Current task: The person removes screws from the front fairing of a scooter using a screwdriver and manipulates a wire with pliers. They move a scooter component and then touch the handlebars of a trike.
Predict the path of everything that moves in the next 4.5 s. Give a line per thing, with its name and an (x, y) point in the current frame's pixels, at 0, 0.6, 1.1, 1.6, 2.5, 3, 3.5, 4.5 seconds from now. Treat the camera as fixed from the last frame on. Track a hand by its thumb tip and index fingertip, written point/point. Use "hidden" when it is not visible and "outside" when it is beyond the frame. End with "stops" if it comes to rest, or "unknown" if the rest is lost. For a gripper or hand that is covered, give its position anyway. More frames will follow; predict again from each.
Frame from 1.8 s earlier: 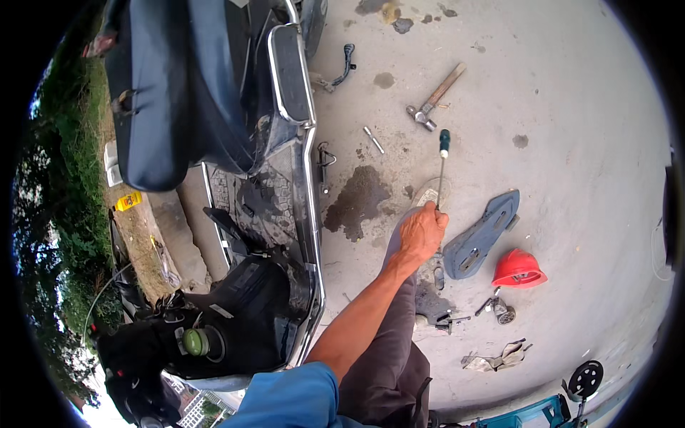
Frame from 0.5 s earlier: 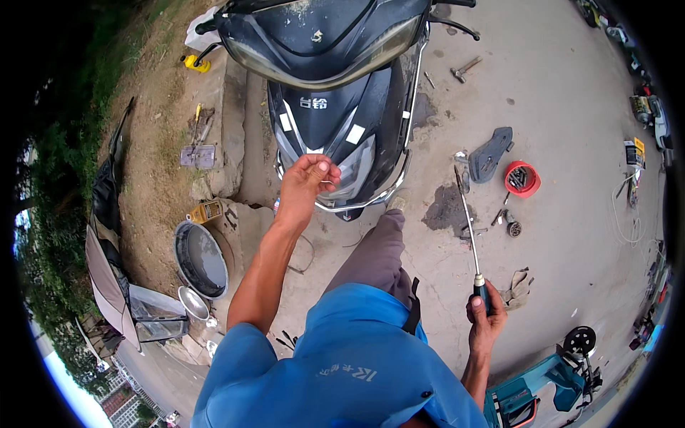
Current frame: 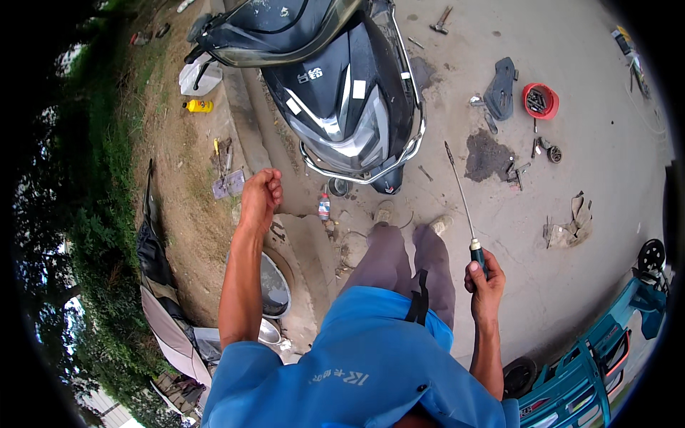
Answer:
long green-handled screwdriver: (469, 219) (404, 210) (314, 121) (312, 96) (286, 100) (290, 95) (299, 100) (285, 101)
left hand: (271, 172)/(275, 174) (242, 116)/(244, 113) (261, 64)/(254, 20) (255, 44)/(249, 12) (256, 43)/(247, 13) (255, 45)/(241, 12) (243, 82)/(240, 67) (266, 49)/(277, 45)
right hand: (472, 260)/(473, 249) (390, 247)/(402, 237) (309, 153)/(324, 140) (302, 125)/(320, 106) (281, 134)/(298, 113) (287, 129)/(303, 107) (294, 134)/(310, 114) (290, 136)/(296, 114)

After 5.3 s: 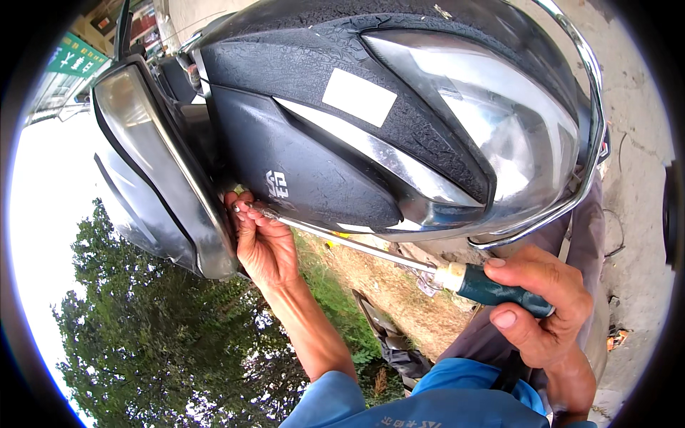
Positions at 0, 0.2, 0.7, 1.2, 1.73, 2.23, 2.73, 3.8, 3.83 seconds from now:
long green-handled screwdriver: (407, 262) (410, 259) (404, 261) (409, 264) (402, 260) (393, 258) (393, 250) (335, 263) (334, 262)
small metal screw: (237, 208) (239, 208) (248, 217) (254, 220) (249, 219) (233, 207) (239, 186) (227, 169) (227, 168)
left hand: (239, 216)/(230, 197) (236, 218)/(230, 198) (248, 226)/(242, 209) (247, 227)/(250, 211) (241, 227)/(251, 208) (226, 221)/(237, 191) (226, 211)/(225, 194) (231, 216)/(225, 186) (232, 216)/(226, 185)
right hand: (488, 312)/(497, 263) (494, 308)/(496, 262) (493, 302)/(493, 254) (504, 313)/(505, 260) (480, 302)/(478, 262) (467, 301)/(468, 263) (463, 297)/(466, 256) (394, 319)/(365, 287) (392, 320)/(359, 288)

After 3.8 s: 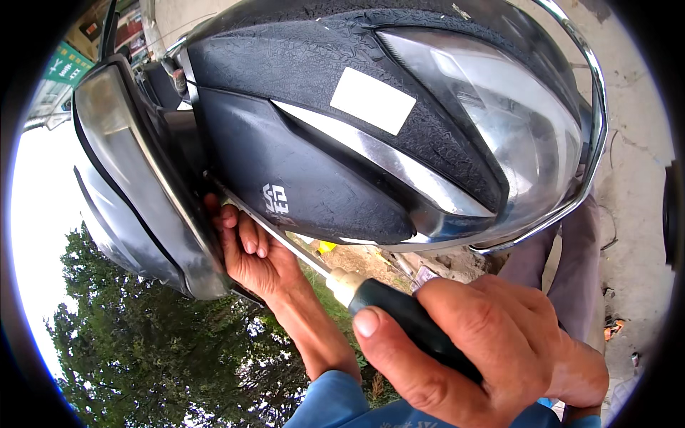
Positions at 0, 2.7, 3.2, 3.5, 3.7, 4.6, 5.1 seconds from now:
long green-handled screwdriver: (330, 275) (447, 189) (346, 209) (364, 196) (360, 201) (312, 258) (354, 234)
left hand: (217, 226)/(210, 193) (336, 152)/(362, 149) (300, 152)/(316, 154) (275, 148)/(286, 152) (273, 146)/(283, 151) (274, 173)/(294, 168) (277, 175)/(295, 166)
right hand: (395, 334)/(361, 305) (501, 225)/(485, 191) (400, 220)/(403, 215) (352, 192)/(351, 184) (333, 208)/(341, 174) (365, 316)/(337, 247) (416, 295)/(403, 227)

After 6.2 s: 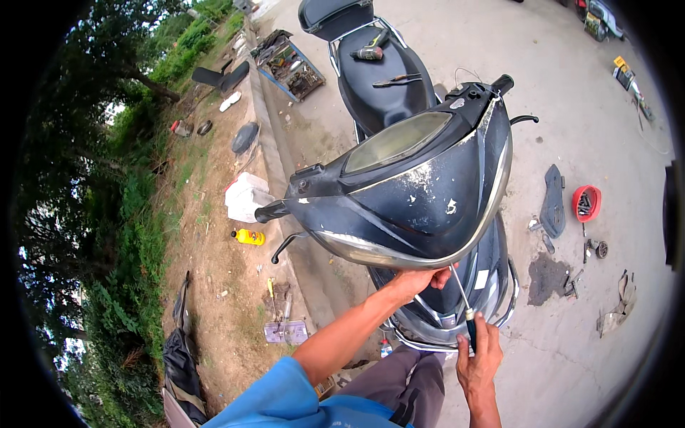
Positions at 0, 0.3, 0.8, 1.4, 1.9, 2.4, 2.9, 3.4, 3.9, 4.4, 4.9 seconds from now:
long green-handled screwdriver: (467, 306) (455, 309) (449, 309) (448, 310) (445, 310) (447, 306) (459, 297) (501, 328) (510, 297) stops
left hand: (450, 256)/(455, 269) (449, 260)/(452, 272) (444, 255)/(447, 269) (445, 256)/(448, 266) (448, 259)/(447, 270) (452, 258)/(452, 268) (449, 258)/(454, 264) (448, 312)/(446, 286) (454, 180)/(410, 129) (468, 185)/(421, 149) (499, 112)/(471, 101)
right hand: (466, 334)/(483, 311) (479, 328)/(463, 317) (470, 325)/(464, 311) (461, 329)/(476, 305) (459, 332)/(474, 307) (461, 329)/(470, 306) (459, 327)/(465, 304) (521, 373)/(534, 357) (554, 364)/(572, 346) (596, 191)/(594, 162) (486, 90)/(468, 81)

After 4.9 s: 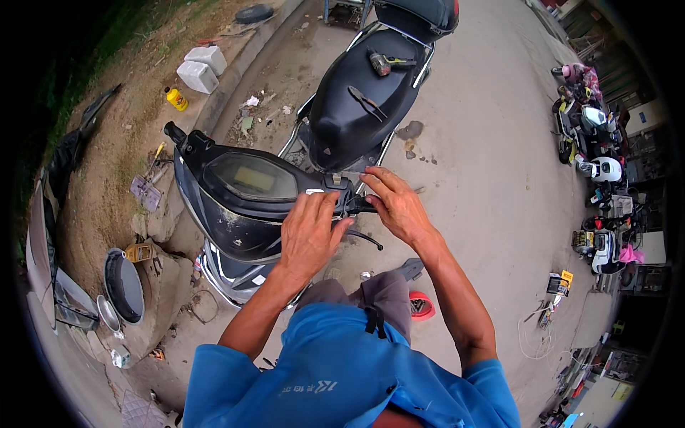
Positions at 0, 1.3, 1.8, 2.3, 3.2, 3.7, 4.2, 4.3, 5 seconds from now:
dark-handled pliers: (367, 103) (367, 103) (357, 103) (357, 86) (356, 170) (353, 177) (347, 173) (350, 173) (363, 174)
thin metal wire: (348, 173) (379, 197) (356, 214) (351, 205) (360, 216) (360, 217) (367, 220) (364, 223) (298, 309)
left hand: (348, 222)/(337, 198) (366, 206)/(369, 199) (360, 216)/(358, 208) (353, 211)/(345, 208) (374, 202)/(359, 201) (375, 198)/(359, 200) (373, 212)/(366, 213) (363, 221)/(362, 222) (319, 216)/(298, 215)
right hand: (371, 197)/(368, 179) (406, 195)/(392, 189) (361, 118)/(360, 100) (362, 89)/(356, 94) (374, 136)/(344, 146) (370, 125)/(338, 153) (366, 122)/(337, 146) (364, 130)/(339, 147) (382, 157)/(377, 166)

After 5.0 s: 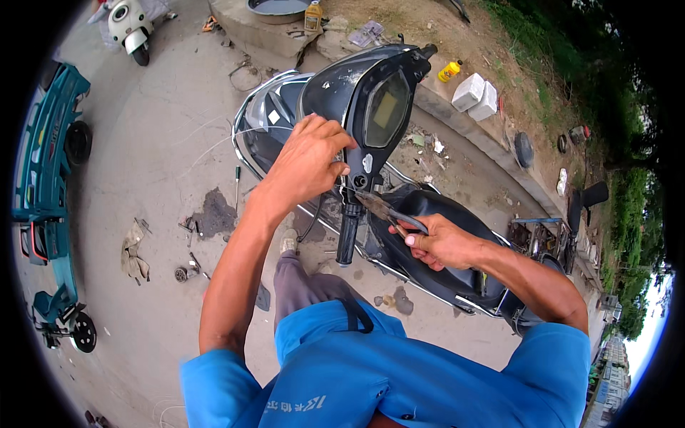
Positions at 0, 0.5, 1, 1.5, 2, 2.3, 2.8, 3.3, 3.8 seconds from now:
dark-handled pliers: (390, 214) (403, 212) (391, 219) (387, 228) (383, 227) (382, 230) (369, 234) (372, 233) (376, 234)
thin metal wire: (252, 131) (336, 180) (333, 184) (263, 145) (263, 145) (340, 197) (338, 201) (337, 207) (332, 199)
left hand: (347, 167)/(349, 146) (357, 99)/(320, 68) (350, 95)/(328, 71) (345, 192)/(354, 159) (355, 91)/(319, 51) (351, 105)/(326, 73) (345, 118)/(321, 83) (331, 216)/(327, 216) (327, 180)/(316, 159)
right hand: (404, 239)/(392, 236) (387, 249)/(377, 236) (386, 245)/(378, 244) (375, 257)/(360, 253) (369, 262)/(355, 252) (376, 263)/(373, 243) (375, 275)/(375, 243) (373, 273)/(375, 238) (365, 266)/(370, 238)

